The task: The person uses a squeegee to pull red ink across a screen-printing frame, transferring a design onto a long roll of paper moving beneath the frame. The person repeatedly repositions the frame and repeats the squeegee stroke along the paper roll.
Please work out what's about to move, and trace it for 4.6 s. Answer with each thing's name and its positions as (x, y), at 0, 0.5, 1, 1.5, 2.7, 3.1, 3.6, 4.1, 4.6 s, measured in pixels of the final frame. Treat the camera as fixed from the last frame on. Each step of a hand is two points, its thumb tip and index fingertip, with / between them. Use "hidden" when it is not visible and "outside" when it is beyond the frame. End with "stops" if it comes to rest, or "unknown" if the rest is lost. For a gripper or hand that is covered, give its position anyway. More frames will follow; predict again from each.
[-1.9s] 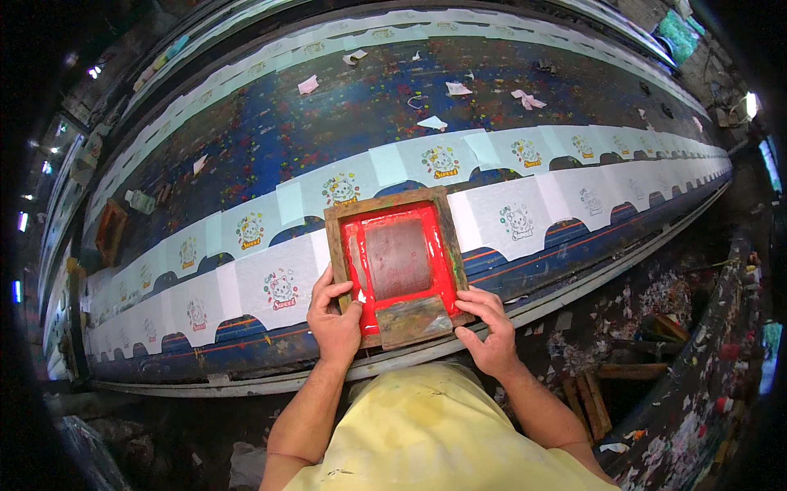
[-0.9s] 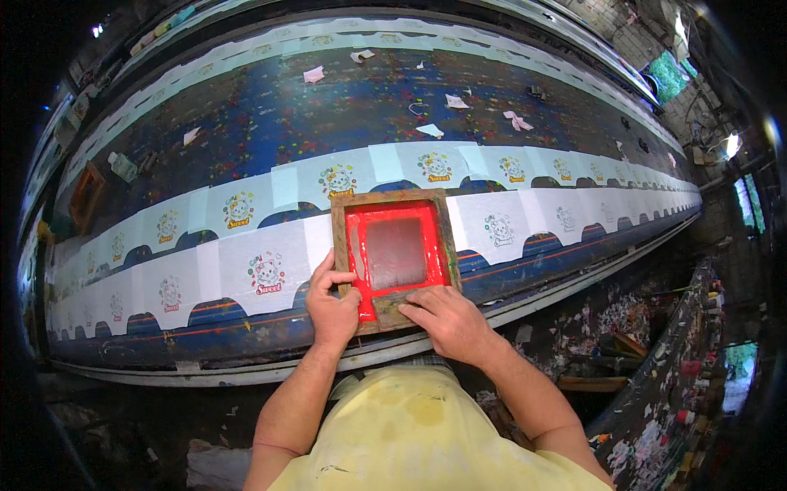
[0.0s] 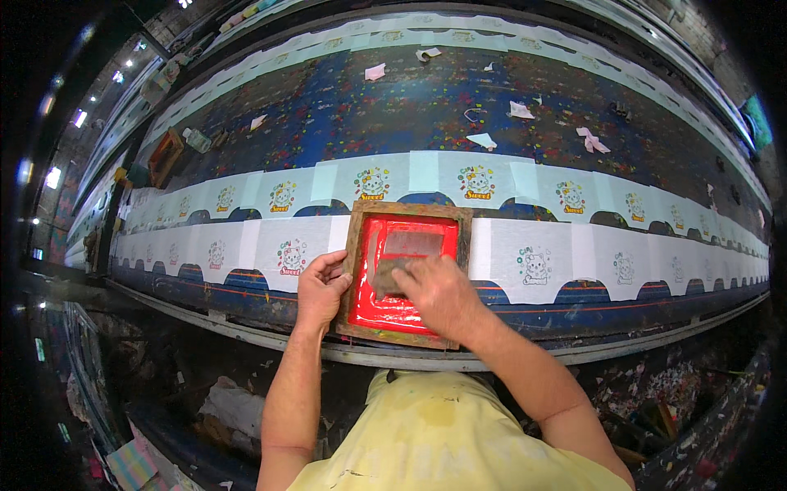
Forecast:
wooden screen-printing frame: (405, 274) (408, 273) (414, 269) (407, 270) (531, 277) (533, 277) (528, 274) (519, 274) (518, 276)
wooden squeegee: (403, 277) (409, 303) (410, 276) (403, 326) (531, 328) (537, 325) (541, 325) (537, 301) (534, 238)
left hand: (350, 278)/(344, 252) (355, 278)/(345, 246) (365, 276)/(359, 247) (369, 284)/(359, 255) (475, 298)/(478, 280) (481, 298)/(486, 284) (483, 296)/(488, 286) (468, 284)/(461, 256) (470, 284)/(451, 248)
right hand: (413, 291)/(402, 272) (431, 310)/(405, 295) (435, 290)/(409, 272) (416, 353)/(407, 327) (562, 350)/(570, 332) (549, 346)/(543, 327) (559, 339)/(546, 320) (543, 314)/(534, 295) (548, 248)/(535, 227)

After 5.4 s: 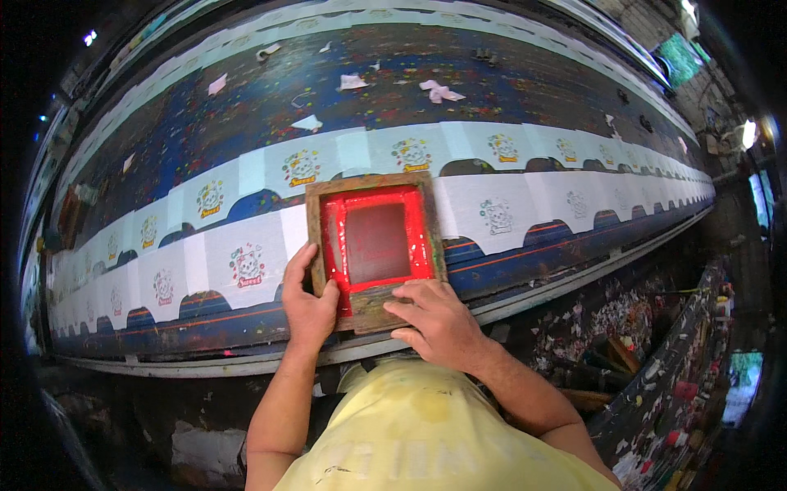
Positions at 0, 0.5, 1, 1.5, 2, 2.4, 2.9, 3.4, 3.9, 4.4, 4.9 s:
wooden screen-printing frame: (375, 249) (441, 232) (493, 226) (497, 227) (490, 227) (484, 230) (479, 231) (485, 229) (492, 228) (508, 221) (573, 213)
wooden squeegee: (385, 308) (454, 290) (505, 277) (513, 271) (517, 272) (516, 276) (496, 211) (495, 206) (509, 269) (518, 272) (584, 251)
left hand: (328, 282)/(313, 248) (389, 269)/(390, 250) (446, 260)/(446, 243) (450, 260)/(453, 248) (454, 259)/(456, 249) (445, 262)/(446, 255) (435, 249)/(419, 226) (441, 247)/(422, 220) (450, 245)/(434, 219) (460, 256)/(461, 229) (544, 237)/(545, 215)
right hand: (402, 334)/(391, 306) (488, 300)/(497, 274) (538, 286)/(544, 265) (531, 285)/(521, 272) (539, 280)/(524, 263) (523, 291)/(513, 273) (509, 222)/(495, 207) (516, 214)/(495, 200) (520, 281)/(506, 262) (550, 279)/(554, 254) (603, 261)/(606, 243)

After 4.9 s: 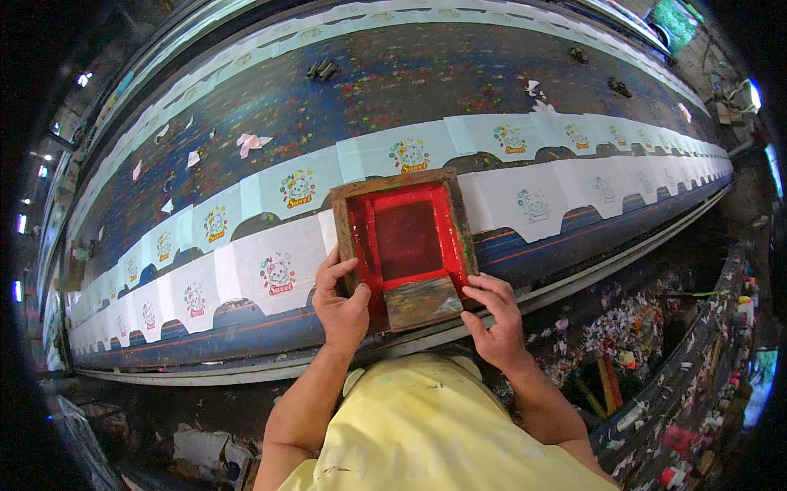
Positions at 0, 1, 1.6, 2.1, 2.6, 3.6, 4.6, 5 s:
wooden screen-printing frame: (403, 249) (412, 248) (410, 246) (407, 250) (412, 248) (475, 230) (536, 214) (529, 214)
wooden squeegee: (422, 303) (423, 292) (429, 300) (399, 208) (410, 251) (492, 284) (548, 261) (551, 253)
left hand: (362, 286)/(353, 260) (373, 283)/(371, 267) (356, 275)/(352, 259) (355, 276)/(339, 247) (360, 273)/(341, 244) (425, 271)/(423, 247) (492, 248)/(493, 238) (495, 245)/(496, 233)
right hand: (463, 315)/(466, 289) (446, 299)/(426, 283) (443, 314)/(429, 293) (427, 214)/(405, 201) (439, 254)/(413, 244) (530, 297)/(535, 271) (573, 284)/(573, 265) (567, 260)/(552, 246)

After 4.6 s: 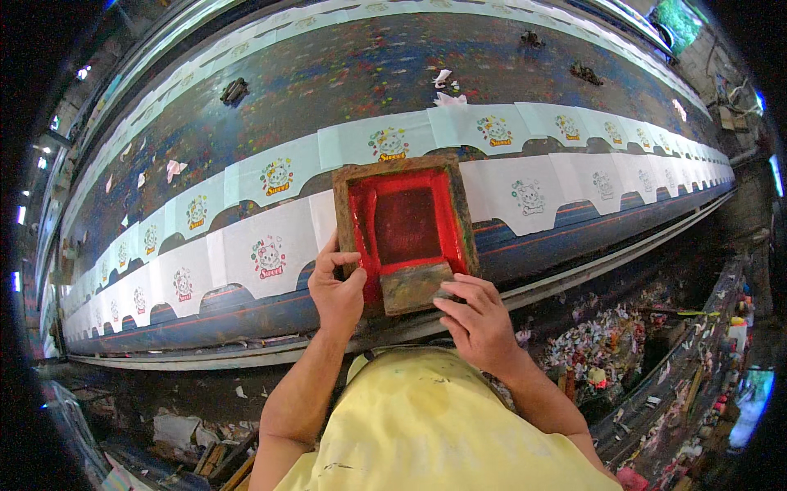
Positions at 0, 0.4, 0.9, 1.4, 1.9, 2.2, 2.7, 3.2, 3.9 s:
wooden screen-printing frame: (405, 233) (405, 232) (404, 232) (398, 237) (404, 234) (407, 232) (405, 233) (515, 207) (530, 207)
wooden squeegee: (417, 288) (414, 281) (415, 286) (393, 191) (404, 249) (413, 286) (418, 287) (527, 260) (539, 255)
left hand: (358, 269)/(356, 259) (362, 266)/(360, 254) (349, 258)/(340, 236) (344, 259)/(322, 231) (349, 258)/(335, 231) (355, 257)/(341, 230) (354, 269)/(349, 240) (469, 243)/(471, 226) (480, 240)/(477, 224)
right hand: (446, 320)/(439, 299) (437, 290)/(416, 273) (433, 296)/(414, 275) (418, 198)/(395, 185) (429, 257)/(404, 244) (430, 298)/(410, 279) (468, 301)/(472, 271) (558, 278)/(565, 251) (579, 272)/(583, 251)

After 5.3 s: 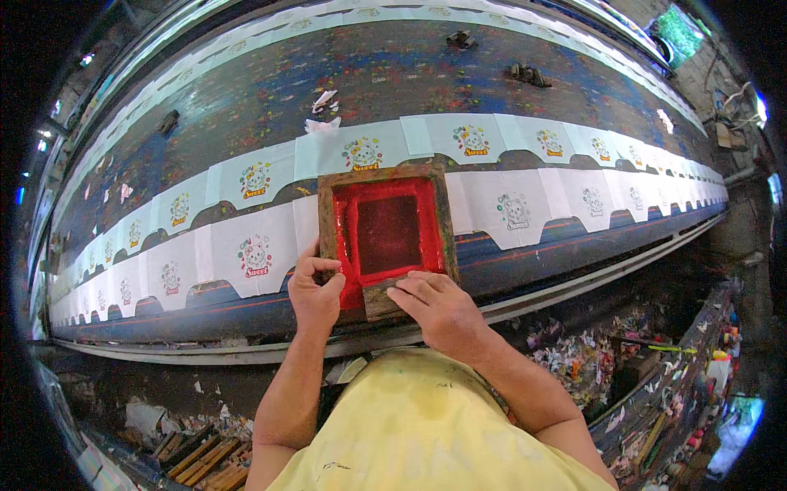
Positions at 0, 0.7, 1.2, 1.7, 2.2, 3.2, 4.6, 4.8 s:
wooden screen-printing frame: (386, 239) (386, 244) (390, 238) (386, 243) (492, 222) (507, 221) (498, 228) (498, 228)
wooden squeegee: (397, 300) (384, 198) (398, 287) (398, 298) (505, 276) (530, 260) (509, 178) (508, 187)
left hand: (337, 275)/(335, 266) (339, 280)/(336, 275) (346, 276)/(345, 264) (333, 279)/(337, 253) (442, 259)/(450, 247) (469, 252)/(466, 242) (453, 244)/(452, 231) (454, 243)/(453, 230)
right hand: (416, 311)/(395, 290) (412, 205)/(384, 193) (423, 299)/(392, 280) (441, 308)/(445, 281) (535, 290)/(543, 263) (544, 274)/(535, 257) (523, 189)/(508, 173) (526, 196)/(507, 182)

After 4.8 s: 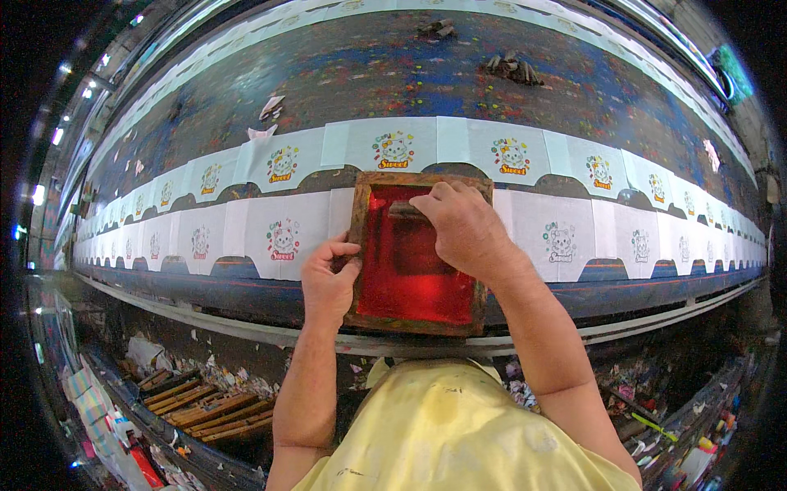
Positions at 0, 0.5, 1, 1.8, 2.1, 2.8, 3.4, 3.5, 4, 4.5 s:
wooden screen-printing frame: (417, 253) (424, 251) (420, 252) (556, 252) (557, 253) (549, 249) (549, 251) (548, 251) (539, 250) (546, 251)
wooden squeegee: (421, 209) (415, 292) (416, 314) (553, 307) (551, 305) (563, 303) (562, 297) (564, 281) (557, 205) (559, 270)
left hand: (357, 262)/(357, 248) (365, 259)/(363, 244) (363, 270)/(365, 246) (500, 271)/(507, 260) (497, 273)/(501, 258) (503, 265)/(503, 249) (500, 256)/(496, 231) (497, 257)/(492, 230) (493, 261)/(481, 232) (496, 261)/(488, 231)
right hand: (445, 223)/(420, 202) (430, 308)/(410, 284) (438, 333)/(445, 308) (576, 333)/(590, 309) (581, 337)/(593, 314) (573, 320)/(567, 301) (571, 314)/(563, 290) (571, 297)/(564, 273) (576, 220)/(559, 198) (568, 282)/(559, 264)

